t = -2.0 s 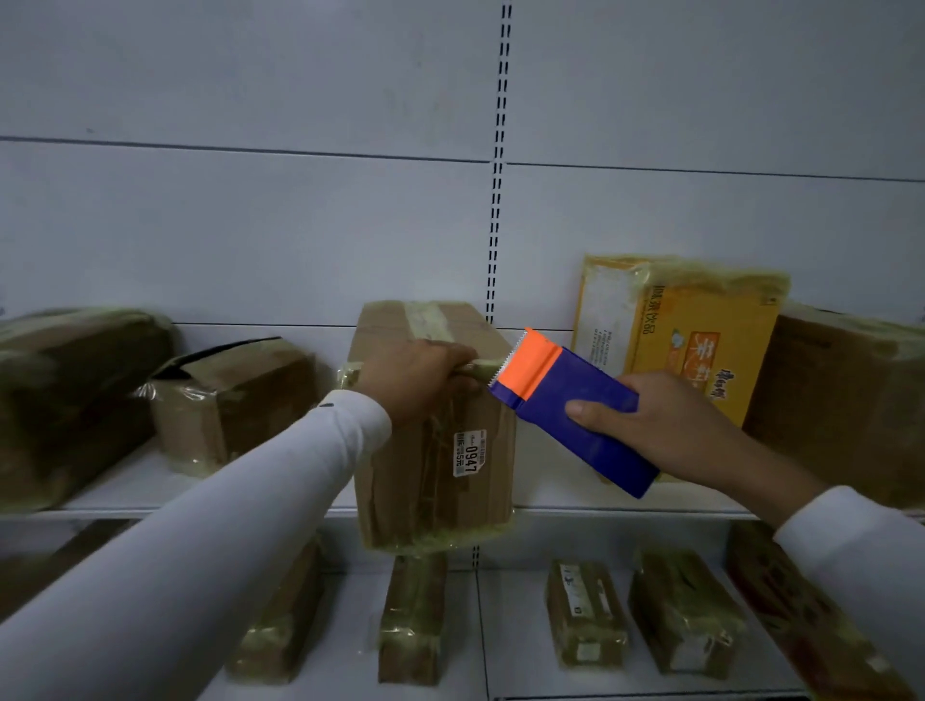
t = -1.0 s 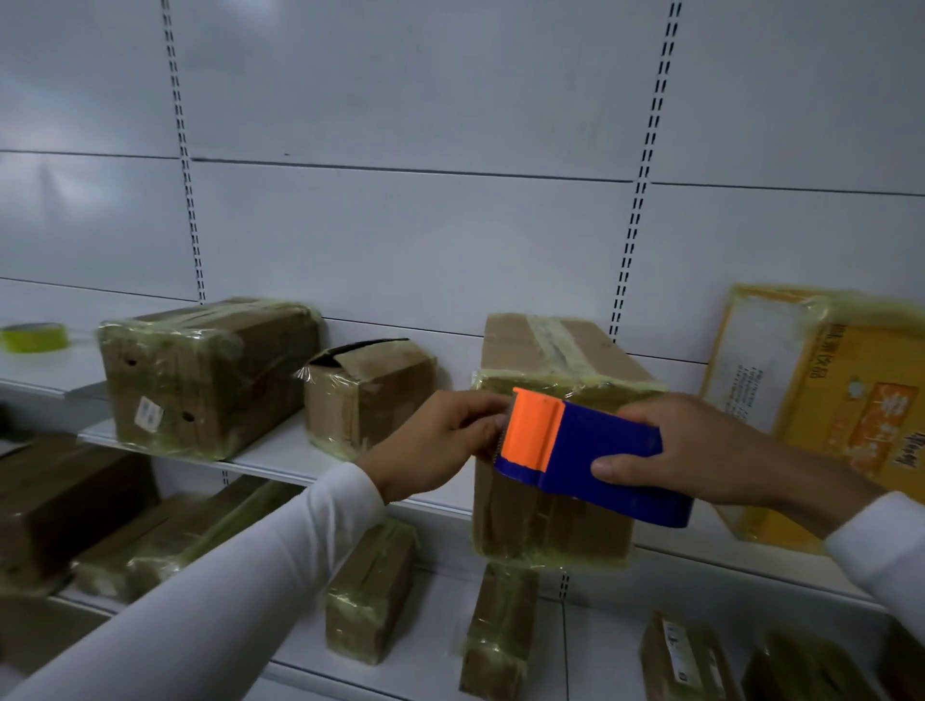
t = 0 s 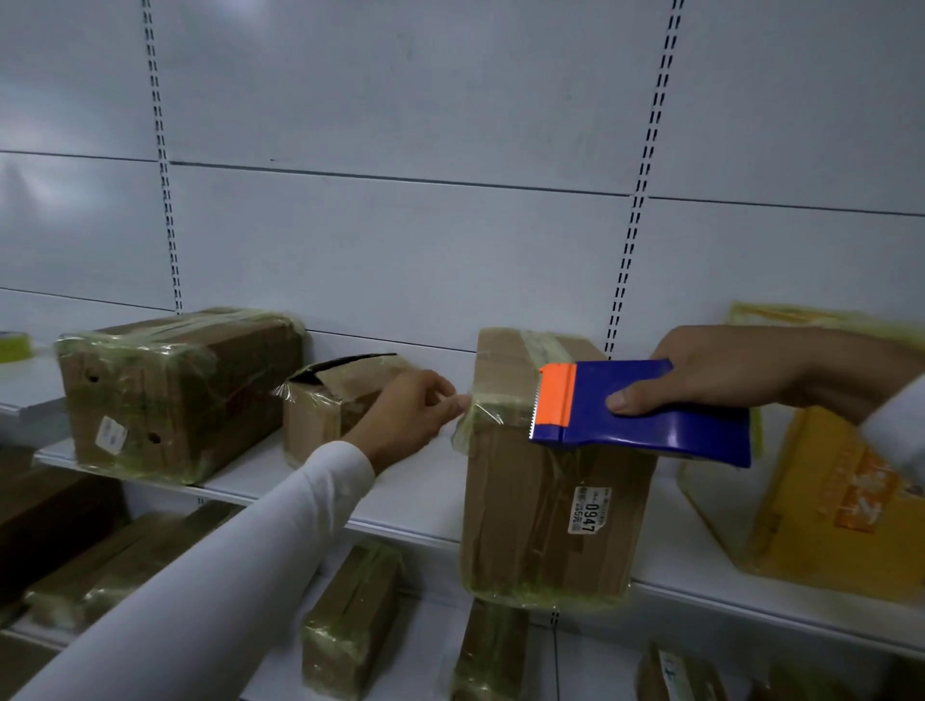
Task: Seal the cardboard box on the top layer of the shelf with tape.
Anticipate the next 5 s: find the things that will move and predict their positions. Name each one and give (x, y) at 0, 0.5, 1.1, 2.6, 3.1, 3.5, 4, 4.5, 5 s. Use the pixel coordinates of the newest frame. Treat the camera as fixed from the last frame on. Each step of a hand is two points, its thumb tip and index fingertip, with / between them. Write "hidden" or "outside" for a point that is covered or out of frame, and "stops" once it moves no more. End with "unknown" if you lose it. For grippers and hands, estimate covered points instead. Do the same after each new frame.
blue and orange tape dispenser: (639, 411) (639, 414) (747, 414) (725, 472) (758, 521) (722, 478) (767, 466) (811, 489) (844, 504)
large brown cardboard box with shipping labels: (554, 467) (554, 467) (554, 467) (513, 455) (514, 469) (503, 461) (565, 476) (553, 480) (558, 473)
left hand: (470, 398)/(456, 402) (499, 417)/(502, 388) (496, 413)/(517, 383) (625, 427)/(597, 406) (607, 439)/(580, 435) (599, 416)/(578, 413) (562, 424)/(557, 397) (577, 444)/(547, 410) (515, 408)/(527, 349)
right hand: (607, 396)/(648, 414) (608, 404)/(645, 421) (716, 406)/(753, 428) (681, 463)/(739, 480) (712, 496)/(761, 501) (691, 461)/(764, 486) (744, 454)/(777, 471) (794, 477)/(821, 489) (825, 490)/(848, 504)

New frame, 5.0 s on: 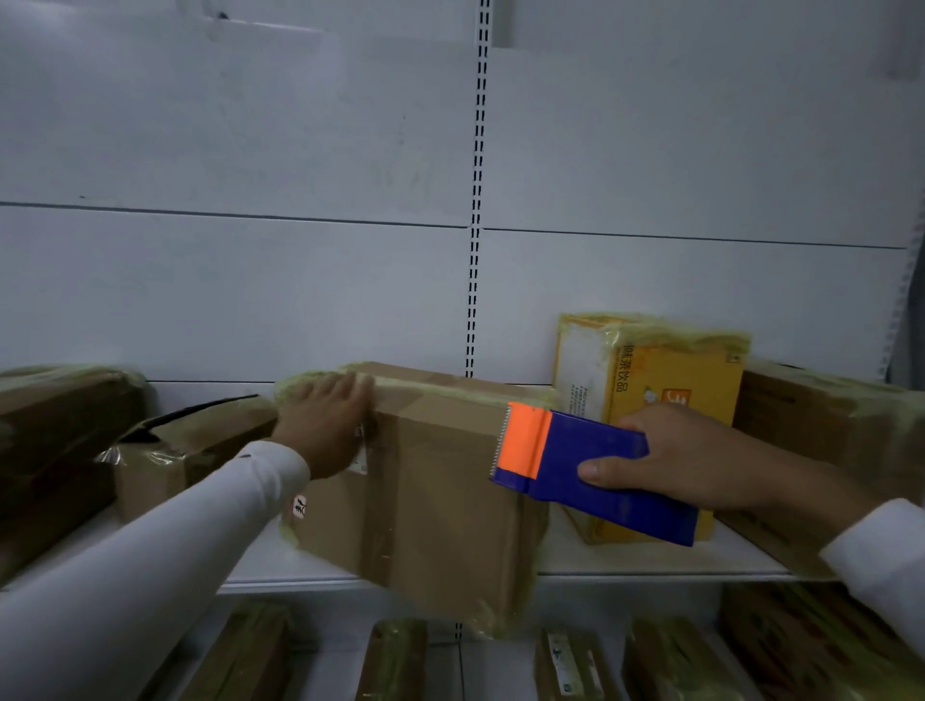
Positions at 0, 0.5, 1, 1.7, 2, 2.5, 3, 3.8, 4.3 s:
blue and orange tape dispenser: (596, 471) (622, 479) (553, 484) (484, 476) (431, 492) (383, 506) (388, 500) (398, 512) (491, 446)
large brown cardboard box with shipping labels: (416, 489) (409, 475) (394, 485) (412, 489) stops
left hand: (367, 433)/(374, 375) (419, 458)/(440, 405) (423, 455)/(425, 422) (347, 437)/(362, 410) (336, 460)/(360, 431) (310, 467)/(328, 486) (311, 483)/(340, 497) (315, 479)/(329, 498) (289, 431)/(281, 457)
right hand: (579, 463)/(602, 470) (611, 469)/(631, 486) (539, 477)/(563, 490) (466, 476)/(488, 477) (420, 494)/(435, 489) (375, 511)/(392, 500) (378, 512)/(397, 496) (389, 523)/(414, 510) (472, 440)/(499, 454)

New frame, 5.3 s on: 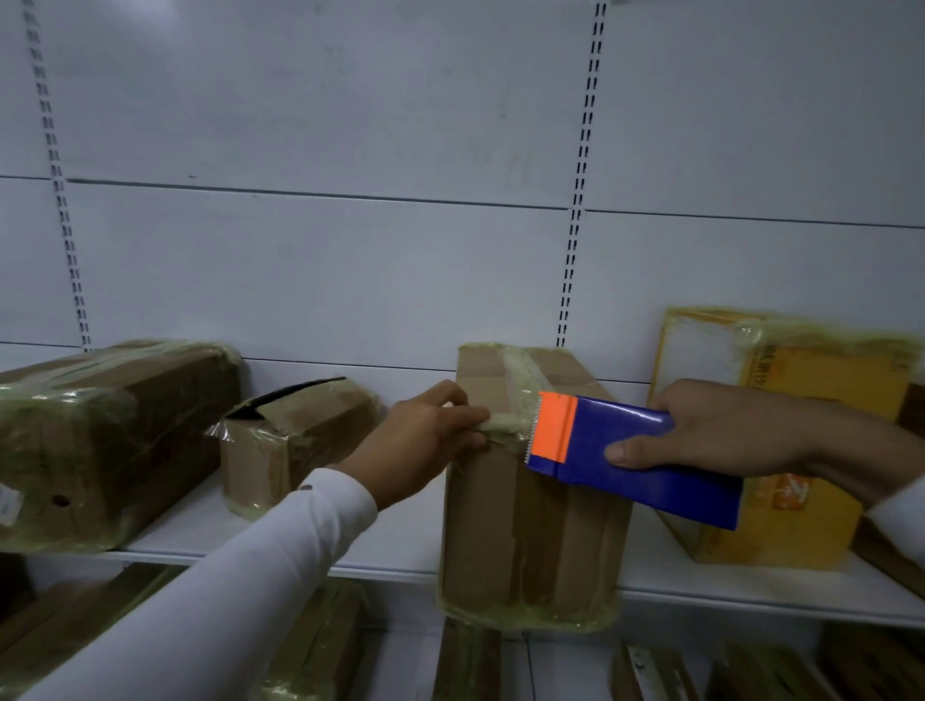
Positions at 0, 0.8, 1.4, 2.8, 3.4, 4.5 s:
blue and orange tape dispenser: (632, 455) (722, 480) (733, 482) (763, 437) (769, 424) (367, 402)
large brown cardboard box with shipping labels: (535, 484) (499, 486) (478, 479) (493, 487) (578, 487) (530, 474)
left hand: (487, 437)/(487, 414) (483, 448)/(488, 409) (560, 455)/(546, 417) (577, 475)/(521, 433) (642, 463)/(600, 376) (307, 436)/(282, 381)
right hand: (609, 448)/(632, 461) (700, 472)/(723, 489) (725, 480)/(745, 498) (754, 425)/(780, 456) (753, 411)/(786, 448) (363, 393)/(394, 417)

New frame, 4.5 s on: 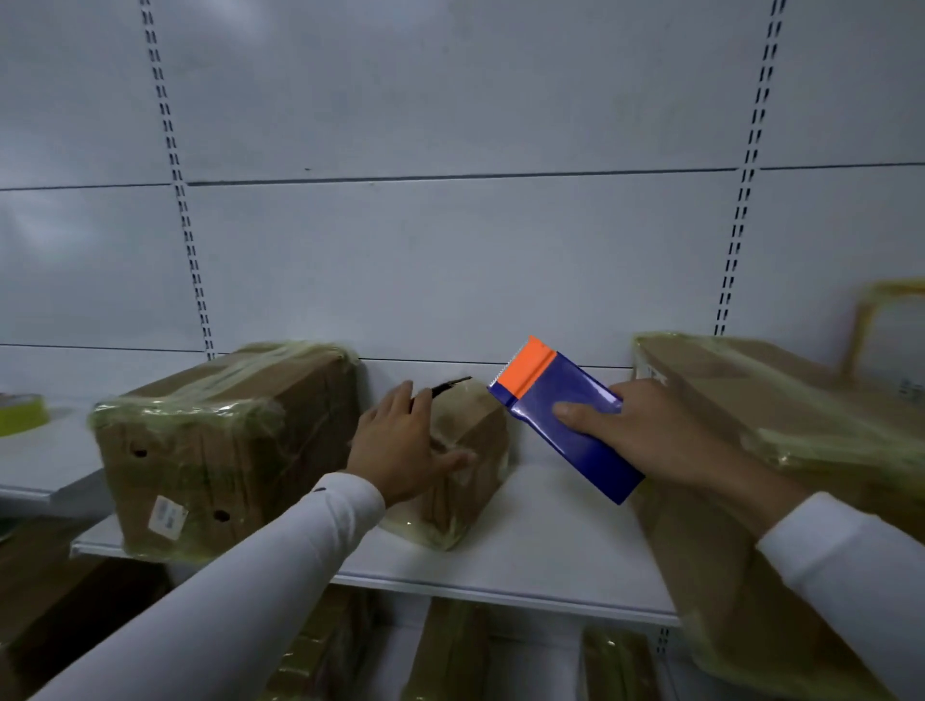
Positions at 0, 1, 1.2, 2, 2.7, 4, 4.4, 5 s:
blue and orange tape dispenser: (568, 416) (488, 421) (472, 412) (522, 396) (512, 410) (510, 417) (566, 432) (552, 451)
small brown cardboard box: (441, 463) (465, 494) (465, 494) (465, 494) (465, 494) (460, 499) (453, 493) (426, 484)
left hand: (472, 449)/(431, 387) (417, 434)/(437, 392) (420, 388)/(440, 374) (369, 395)/(369, 403) (381, 432)/(373, 450) (418, 424)/(438, 408) (415, 425)/(439, 410) (440, 420)/(461, 408)
right hand: (561, 405)/(608, 434) (483, 418)/(508, 436) (467, 412)/(484, 424) (505, 389)/(540, 406) (482, 406)/(517, 414) (485, 408)/(519, 424) (543, 422)/(582, 458) (536, 435)/(563, 468)

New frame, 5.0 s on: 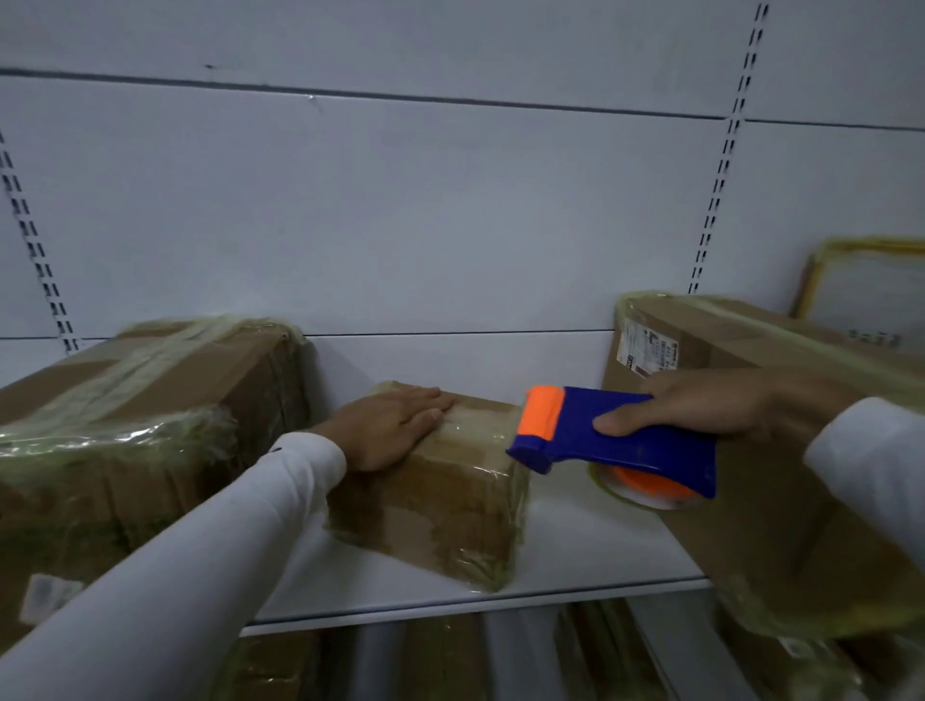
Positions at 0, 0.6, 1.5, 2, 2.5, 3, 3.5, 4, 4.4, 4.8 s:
blue and orange tape dispenser: (614, 438) (619, 482) (643, 467) (572, 455) (515, 432) (513, 465) (509, 476) (585, 437) (568, 433) (540, 441)
small brown cardboard box: (431, 486) (441, 482) (466, 459) stops
left hand: (443, 408)/(458, 389) (506, 436)/(508, 425) (483, 453)/(484, 419) (460, 406)/(469, 373) (419, 407)/(423, 427) (424, 441)/(457, 427) (417, 451)/(427, 468) (386, 428)/(389, 442) (404, 435)/(393, 405) (418, 441)/(418, 404)
right hand: (601, 423)/(621, 455) (593, 468)/(627, 493) (614, 450)/(681, 469) (577, 466)/(588, 458) (521, 446)/(528, 435) (523, 476)/(516, 462) (517, 488)/(509, 472) (569, 432)/(596, 446) (548, 425)/(571, 440) (523, 433)/(549, 449)

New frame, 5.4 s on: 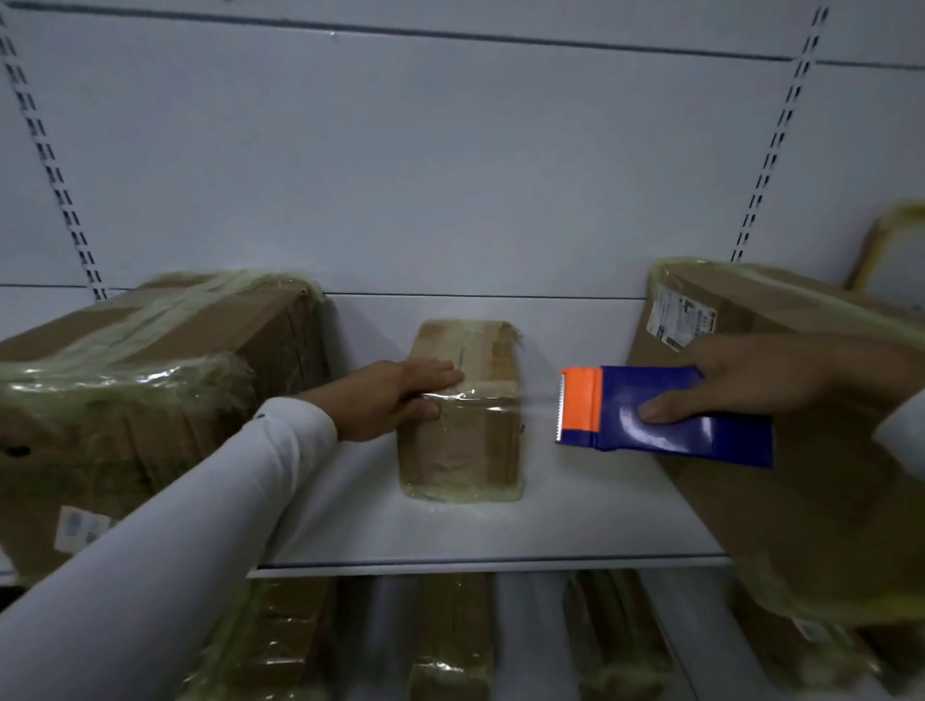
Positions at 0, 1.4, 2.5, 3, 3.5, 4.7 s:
blue and orange tape dispenser: (662, 413) (604, 395) (624, 429) (598, 442) (526, 433) (604, 415)
small brown cardboard box: (461, 412) (449, 422) (473, 439) stops
left hand: (441, 409)/(458, 372) (512, 413)/(489, 403) (459, 449)/(480, 383) (454, 395)/(463, 357) (431, 393)/(443, 418) (386, 394)/(375, 416)
right hand: (638, 405)/(681, 423) (581, 381)/(637, 402) (620, 433)/(638, 439) (607, 455)/(601, 439) (543, 446)/(534, 434) (587, 408)/(614, 419)

